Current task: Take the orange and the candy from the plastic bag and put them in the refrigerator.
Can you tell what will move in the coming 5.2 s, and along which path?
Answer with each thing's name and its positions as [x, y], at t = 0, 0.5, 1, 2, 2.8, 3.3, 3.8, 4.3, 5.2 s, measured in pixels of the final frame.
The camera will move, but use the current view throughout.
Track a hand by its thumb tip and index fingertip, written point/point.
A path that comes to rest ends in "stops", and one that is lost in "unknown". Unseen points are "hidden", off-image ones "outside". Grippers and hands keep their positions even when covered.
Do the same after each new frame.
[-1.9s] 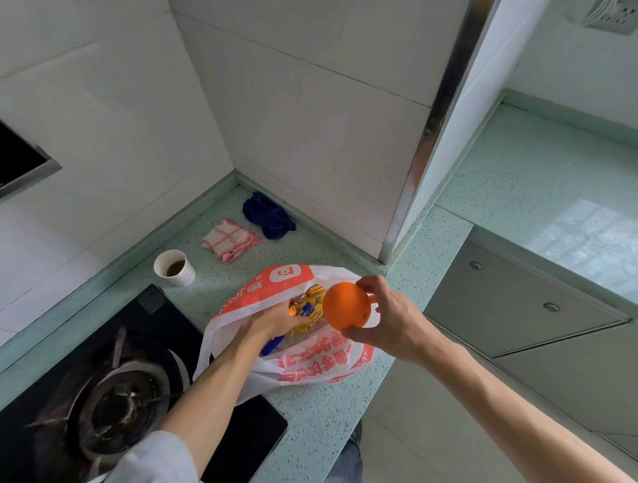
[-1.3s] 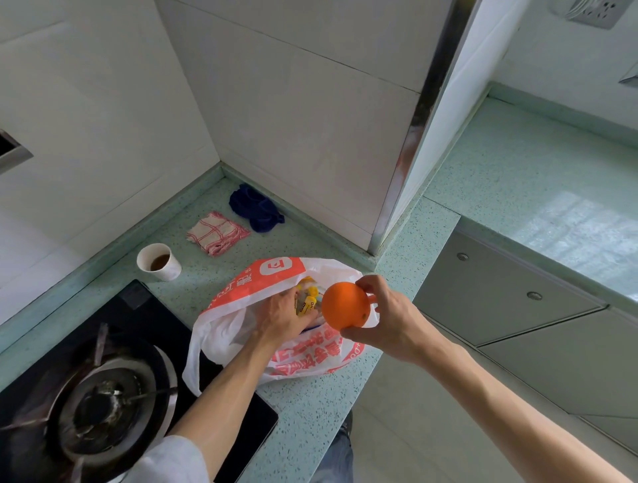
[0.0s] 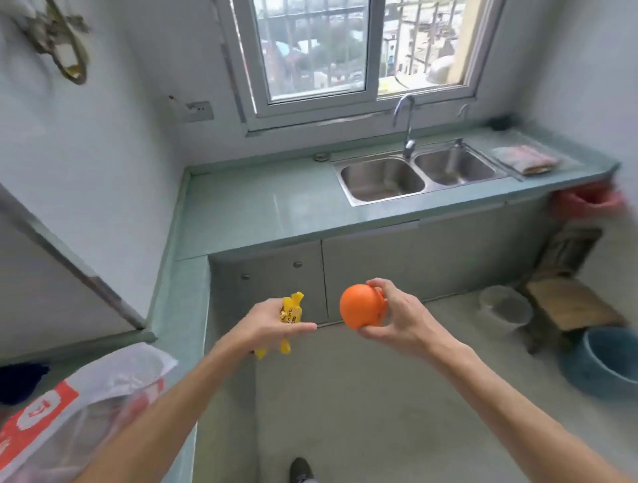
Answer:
orange: [362, 306] [632, 326] outside hidden hidden hidden hidden hidden hidden
bunch of yellow wrapped candies: [288, 319] [514, 288] outside hidden hidden hidden hidden hidden hidden
left hand: [316, 326]/[285, 325] [555, 293]/[535, 291] outside unknown
right hand: [359, 329]/[366, 283] [601, 338]/[634, 301] outside unknown

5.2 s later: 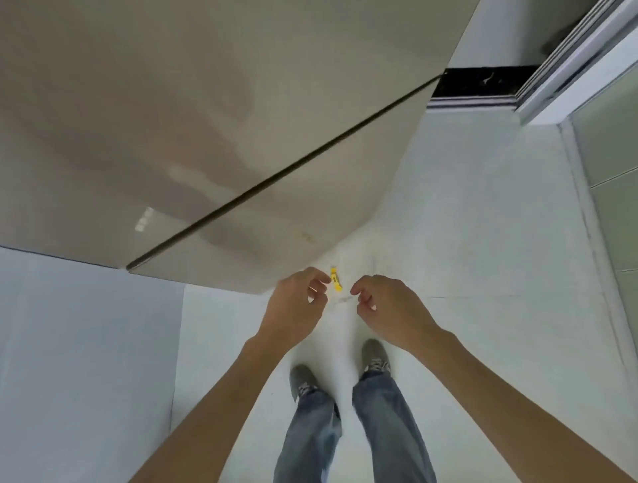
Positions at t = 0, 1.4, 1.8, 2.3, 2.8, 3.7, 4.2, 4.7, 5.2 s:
single yellow wrapped candy: [336, 279] [345, 261] hidden hidden hidden hidden hidden hidden hidden
left hand: [317, 292]/[330, 283] [340, 254]/[343, 260] unknown
right hand: [362, 300]/[351, 292] [350, 277]/[353, 262] unknown

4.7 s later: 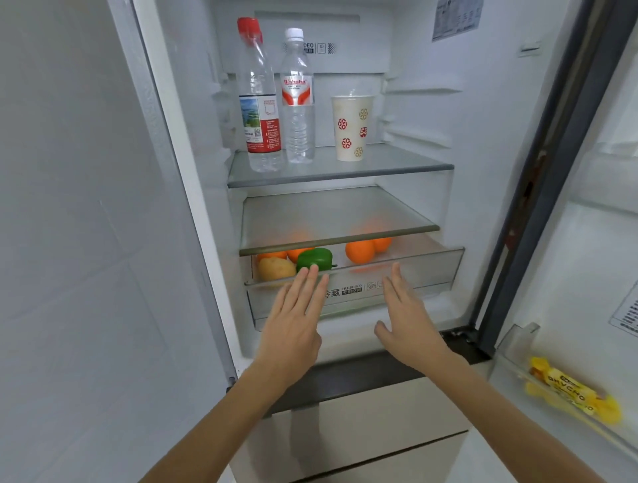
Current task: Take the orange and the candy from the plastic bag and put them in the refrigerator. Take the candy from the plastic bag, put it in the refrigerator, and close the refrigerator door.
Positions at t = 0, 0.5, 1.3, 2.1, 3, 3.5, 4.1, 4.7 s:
clear refrigerator drawer: [354, 287] [344, 264] [318, 262] [318, 262] hidden hidden hidden hidden
left hand: [307, 332]/[318, 275] [307, 301]/[309, 247] [328, 282]/[321, 283] outside unknown
right hand: [376, 319]/[385, 273] [366, 289]/[369, 249] [379, 283]/[373, 278] unknown

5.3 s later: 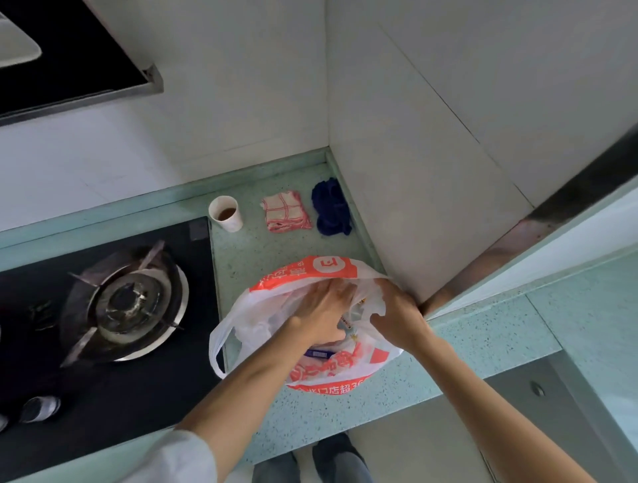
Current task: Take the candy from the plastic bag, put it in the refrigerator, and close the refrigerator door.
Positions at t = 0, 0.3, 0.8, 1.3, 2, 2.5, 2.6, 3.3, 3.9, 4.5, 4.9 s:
gold wrapped candies: [342, 308] [342, 308] [342, 308] [342, 308] [320, 332] [310, 321] [310, 322] [203, 344] hidden hidden hidden
light blue wrapped candy: [348, 330] [348, 330] [348, 330] [348, 330] [317, 346] [313, 330] [319, 323] [273, 335] hidden hidden hidden
white and red plastic bag: [311, 324] [317, 338] [312, 345] [301, 343] stops
left hand: [340, 329]/[351, 293] [341, 330]/[350, 291] [329, 340]/[325, 319] [299, 300]/[299, 296] [312, 337]/[318, 314] [304, 328]/[315, 306] [309, 328]/[314, 314] [241, 295]/[248, 300] outside unknown
right hand: [378, 313]/[378, 277] [376, 319]/[375, 286] [376, 309]/[364, 288] [319, 357]/[315, 319] [331, 352]/[331, 318] [320, 336]/[321, 314] [321, 328]/[324, 314] [277, 304]/[293, 279] outside unknown

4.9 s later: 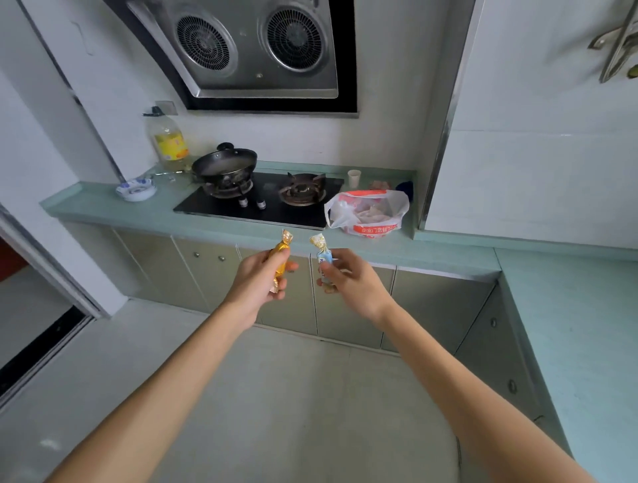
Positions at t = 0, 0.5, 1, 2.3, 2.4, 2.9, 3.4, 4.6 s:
gold wrapped candies: [281, 260] outside hidden outside outside outside hidden hidden
light blue wrapped candy: [325, 261] [62, 373] outside outside outside outside outside hidden
left hand: [288, 250]/[292, 255] outside outside outside outside outside outside unknown
right hand: [322, 263]/[321, 260] [62, 366]/[80, 361] outside outside outside outside outside unknown

